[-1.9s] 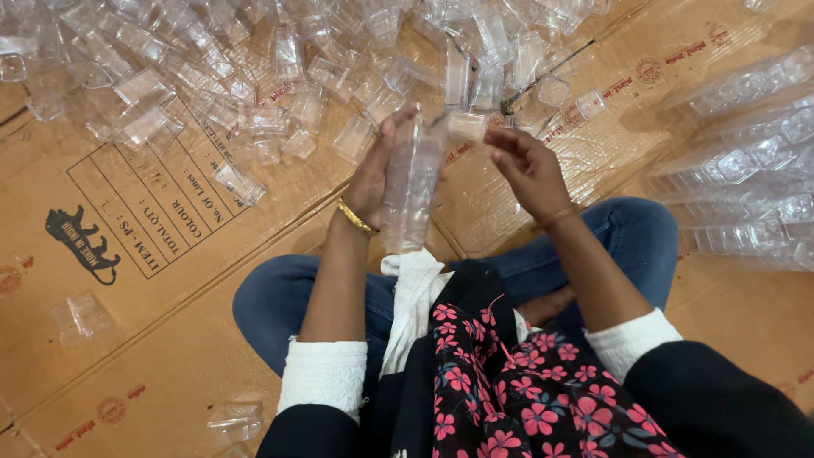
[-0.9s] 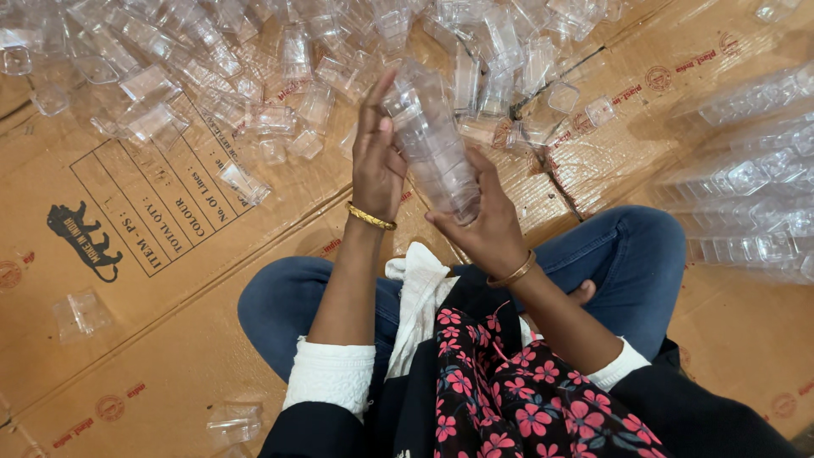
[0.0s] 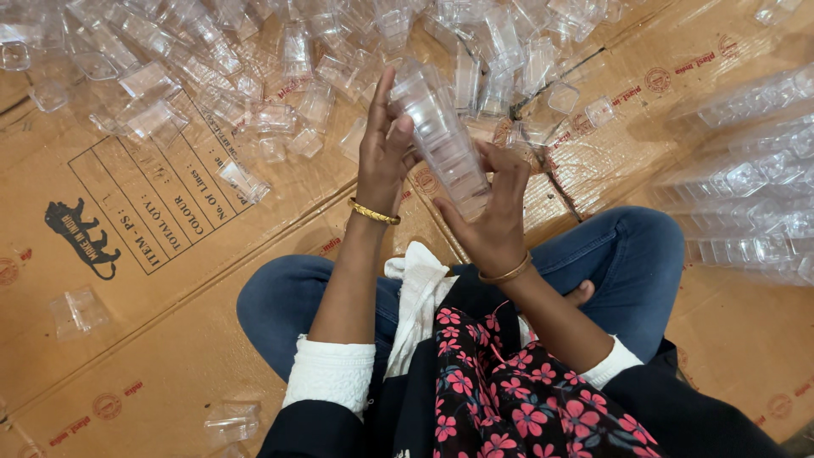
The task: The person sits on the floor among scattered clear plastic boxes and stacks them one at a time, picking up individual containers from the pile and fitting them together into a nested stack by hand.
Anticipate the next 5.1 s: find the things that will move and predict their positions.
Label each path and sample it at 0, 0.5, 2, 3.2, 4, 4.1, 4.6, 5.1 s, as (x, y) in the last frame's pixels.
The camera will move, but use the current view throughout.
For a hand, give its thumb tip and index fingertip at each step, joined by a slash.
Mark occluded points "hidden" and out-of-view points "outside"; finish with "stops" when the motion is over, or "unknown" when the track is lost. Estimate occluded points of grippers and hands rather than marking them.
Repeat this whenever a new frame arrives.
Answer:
stack of clear plastic containers: (440, 140) (432, 147) (759, 106) (759, 106) (735, 117) (742, 115) (745, 107) (745, 107)
left hand: (402, 117)/(388, 71) (400, 138)/(401, 77) (393, 157)/(391, 130) (401, 163)/(393, 134) (396, 162)/(392, 140) (395, 163)/(391, 142) (396, 158)/(396, 137) (472, 184)/(464, 143)
right hand: (436, 203)/(482, 142) (434, 215)/(504, 124) (613, 18)/(624, 10) (601, 182)/(645, 120) (651, 133)/(710, 155) (664, 133)/(725, 159) (598, 155)/(630, 148) (492, 206)/(498, 175)

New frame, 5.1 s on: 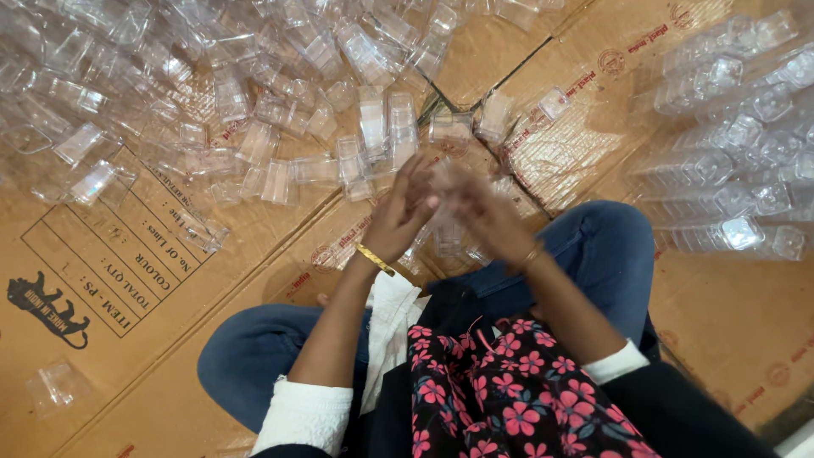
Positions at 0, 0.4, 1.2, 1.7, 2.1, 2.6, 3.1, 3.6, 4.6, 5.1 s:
stack of clear plastic containers: (443, 184) (430, 189) (270, 142) (351, 223) (436, 211) (444, 203) (444, 197) (400, 213) (385, 192) (363, 213)
clear plastic container: (487, 241) (487, 241) (487, 241) (487, 241) (487, 241) (487, 241) (487, 241) (487, 241) (487, 241) (447, 228)
left hand: (432, 198)/(419, 157) (425, 204)/(413, 169) (240, 107)/(238, 80) (320, 187)/(345, 185) (433, 239)/(414, 208) (428, 234)/(413, 199) (425, 229)/(410, 196) (418, 211)/(395, 181) (353, 152)/(357, 138) (361, 182)/(355, 170)
right hand: (461, 212)/(464, 179) (492, 167)/(490, 161) (317, 396)/(316, 350) (448, 208)/(445, 177) (475, 187)/(470, 181) (490, 177)/(486, 168) (500, 176)/(491, 166) (490, 161)/(487, 137) (513, 127)/(511, 111) (456, 228)/(456, 210)

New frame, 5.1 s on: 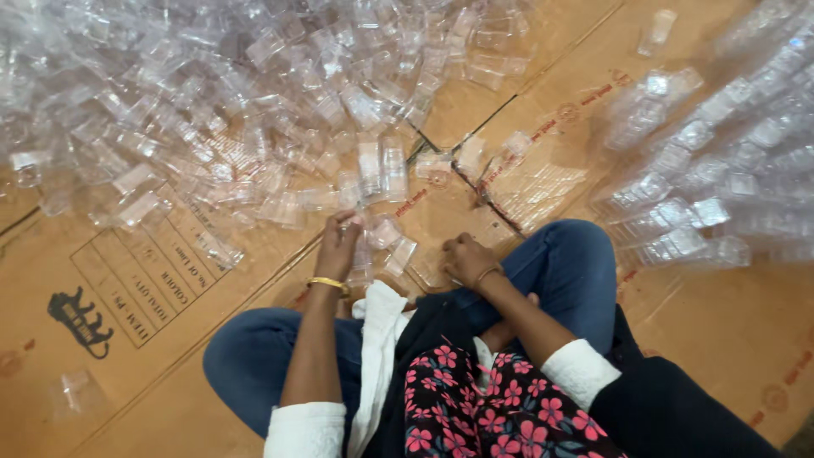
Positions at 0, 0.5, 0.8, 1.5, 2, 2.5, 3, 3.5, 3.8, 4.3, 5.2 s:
stack of clear plastic containers: (360, 248) (392, 264) (397, 270) (386, 242) (385, 245) (400, 246) (384, 241) (364, 235) (361, 248) (400, 254) (385, 251)
clear plastic container: (439, 265) (461, 224) (390, 230) hidden hidden hidden hidden hidden hidden hidden hidden
left hand: (359, 219)/(355, 211) (385, 224)/(397, 226) (409, 242)/(412, 240) (351, 207)/(384, 200) (350, 205)/(383, 195) (381, 210)/(396, 189) (367, 206)/(385, 209) (338, 204)/(337, 203) (350, 216)/(352, 208) (396, 219)/(400, 204) (363, 211)/(376, 213)
right hand: (448, 266)/(448, 249) (478, 198)/(479, 185) (405, 215)/(404, 176) (421, 233)/(420, 218) (430, 226)/(428, 219) (428, 210)/(431, 210) (344, 237)/(340, 200) (381, 272)/(379, 248) (433, 276)/(427, 252) (446, 214)/(440, 210) outside

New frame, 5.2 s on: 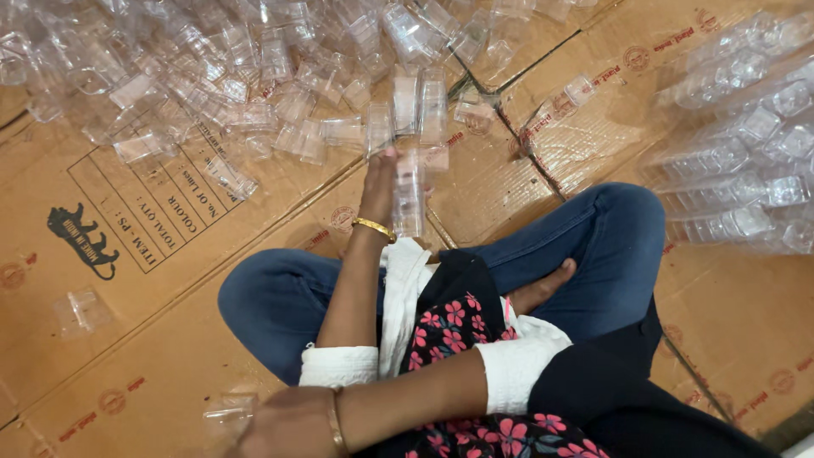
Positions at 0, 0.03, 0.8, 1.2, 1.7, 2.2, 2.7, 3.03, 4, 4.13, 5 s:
stack of clear plastic containers: (408, 197) (407, 197) (415, 199) (410, 191) (407, 206) (413, 176) (414, 163) (408, 158) (417, 153) (412, 160) hidden
left hand: (390, 152)/(401, 154) (387, 149)/(399, 152) (383, 141)/(420, 144) (391, 142)/(414, 123) (394, 149)/(411, 136) (387, 136)/(386, 106) (367, 130)/(363, 105) (358, 126)/(353, 101) (371, 130)/(363, 92) (364, 134)/(369, 97) (410, 190)/(399, 149)
right hand: (252, 455)/(235, 456) (254, 455)/outside (502, 98)/(504, 89) (463, 135)/(452, 132) (479, 142)/(479, 132) (448, 192)/(442, 156) (431, 218)/(420, 187) (430, 224)/(434, 160) (427, 216)/(451, 170) (420, 230)/(435, 180) (624, 155)/(583, 109)

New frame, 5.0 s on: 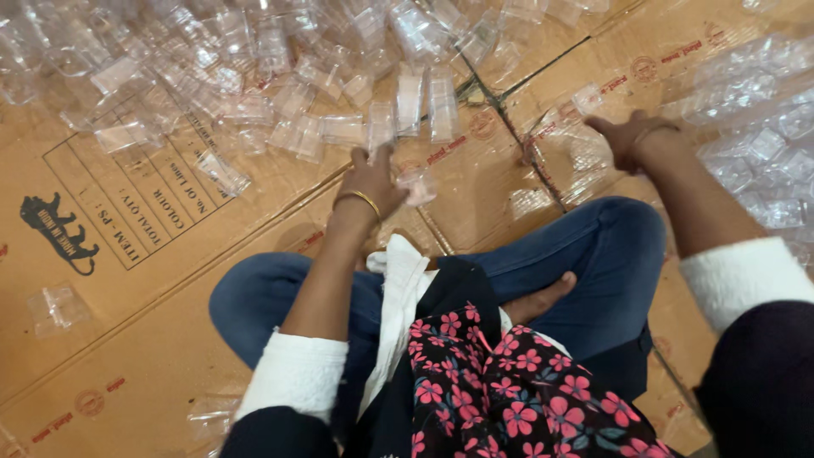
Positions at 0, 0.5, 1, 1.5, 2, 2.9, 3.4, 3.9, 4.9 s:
stack of clear plastic containers: hidden (410, 121) (385, 151) (435, 119) (415, 68) (416, 78) (416, 90) (445, 145) (492, 176)
short stack of clear plastic containers: (441, 106) (441, 106) (458, 98) hidden hidden hidden hidden hidden hidden
clear plastic container: hidden hidden hidden hidden hidden hidden hidden (396, 67) (417, 91)
left hand: (408, 191)/(399, 148) (413, 158)/(397, 108) (392, 131)/(386, 129) (427, 120)/(430, 90) (390, 86)/(367, 41) (379, 76)/(375, 39) (398, 84)/(398, 74) (360, 68)/(361, 53) (320, 169)/(320, 132)
right hand: (624, 165)/(585, 116) (622, 155)/(631, 145) (466, 106)/(462, 93) (502, 90)/(469, 100) (442, 176)/(448, 124) (431, 176)/(449, 124) (423, 182)/(455, 90) (451, 204)/(464, 128) (502, 166)/(476, 161)

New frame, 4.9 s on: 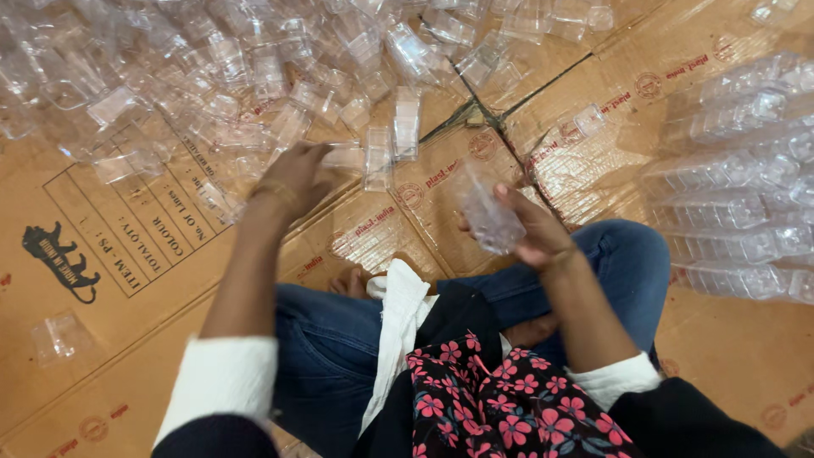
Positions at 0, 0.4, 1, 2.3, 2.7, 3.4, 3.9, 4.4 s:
stack of clear plastic containers: (487, 210) (480, 191) (481, 153) (562, 182) (696, 161) (693, 147) stops
clear plastic container: (341, 156) (339, 177) (430, 213) hidden hidden hidden hidden hidden
left hand: (319, 190)/(318, 152) (344, 175)/(341, 150) (432, 216)/(425, 169) (429, 189)/(449, 173) (294, 187)/(247, 151) (374, 214)/(365, 151) (381, 203)/(363, 200) (335, 160)/(307, 132)
right hand: (500, 189)/(475, 181) (484, 196)/(507, 145) (484, 157)/(543, 97) (530, 186)/(547, 167) (653, 147)/(662, 175) (470, 186)/(469, 159) (442, 118)/(433, 113) (399, 103)/(385, 102)

